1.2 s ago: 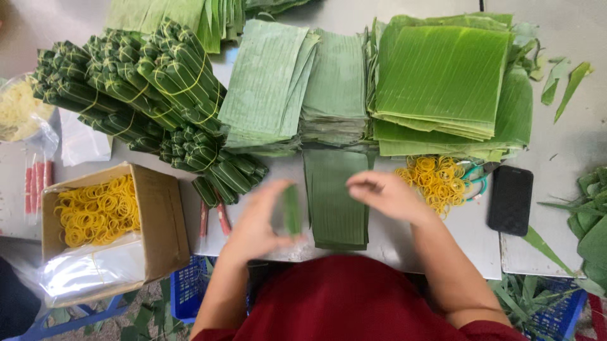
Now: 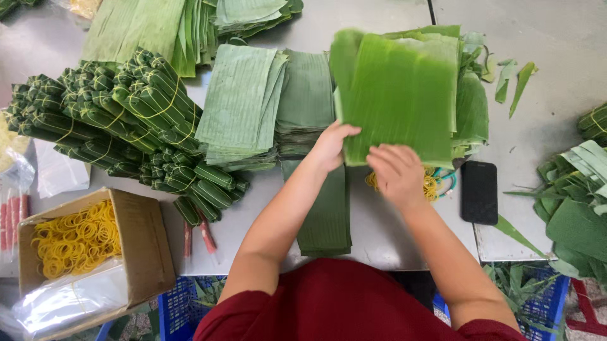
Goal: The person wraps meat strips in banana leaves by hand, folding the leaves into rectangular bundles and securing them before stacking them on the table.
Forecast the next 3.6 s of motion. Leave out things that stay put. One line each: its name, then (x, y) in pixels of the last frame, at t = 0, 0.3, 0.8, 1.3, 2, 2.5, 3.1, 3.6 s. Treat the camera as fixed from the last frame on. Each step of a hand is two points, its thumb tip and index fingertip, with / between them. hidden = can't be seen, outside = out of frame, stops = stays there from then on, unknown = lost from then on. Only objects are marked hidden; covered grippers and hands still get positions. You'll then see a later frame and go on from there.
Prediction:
large bright green banana leaf sheet: (398, 99) (422, 95) (387, 100) (428, 69) (380, 120) (471, 51) (425, 94) (425, 94)
torn banana leaf strips: hidden hidden hidden (267, 144) (345, 147) (183, 156) (334, 203) (320, 241)
left hand: (355, 128)/(362, 117) (378, 100)/(355, 89) (368, 120)/(376, 113) (274, 139)/(267, 132) (340, 141)/(370, 148) (240, 152)/(242, 122) (325, 194)/(343, 195) (334, 223)/(335, 219)
right hand: (376, 162)/(372, 157) (424, 115)/(427, 111) (409, 156)/(414, 136) (457, 110)/(463, 96) (418, 151)/(405, 128) (484, 97)/(484, 68) (345, 190)/(340, 183) (323, 209)/(331, 200)

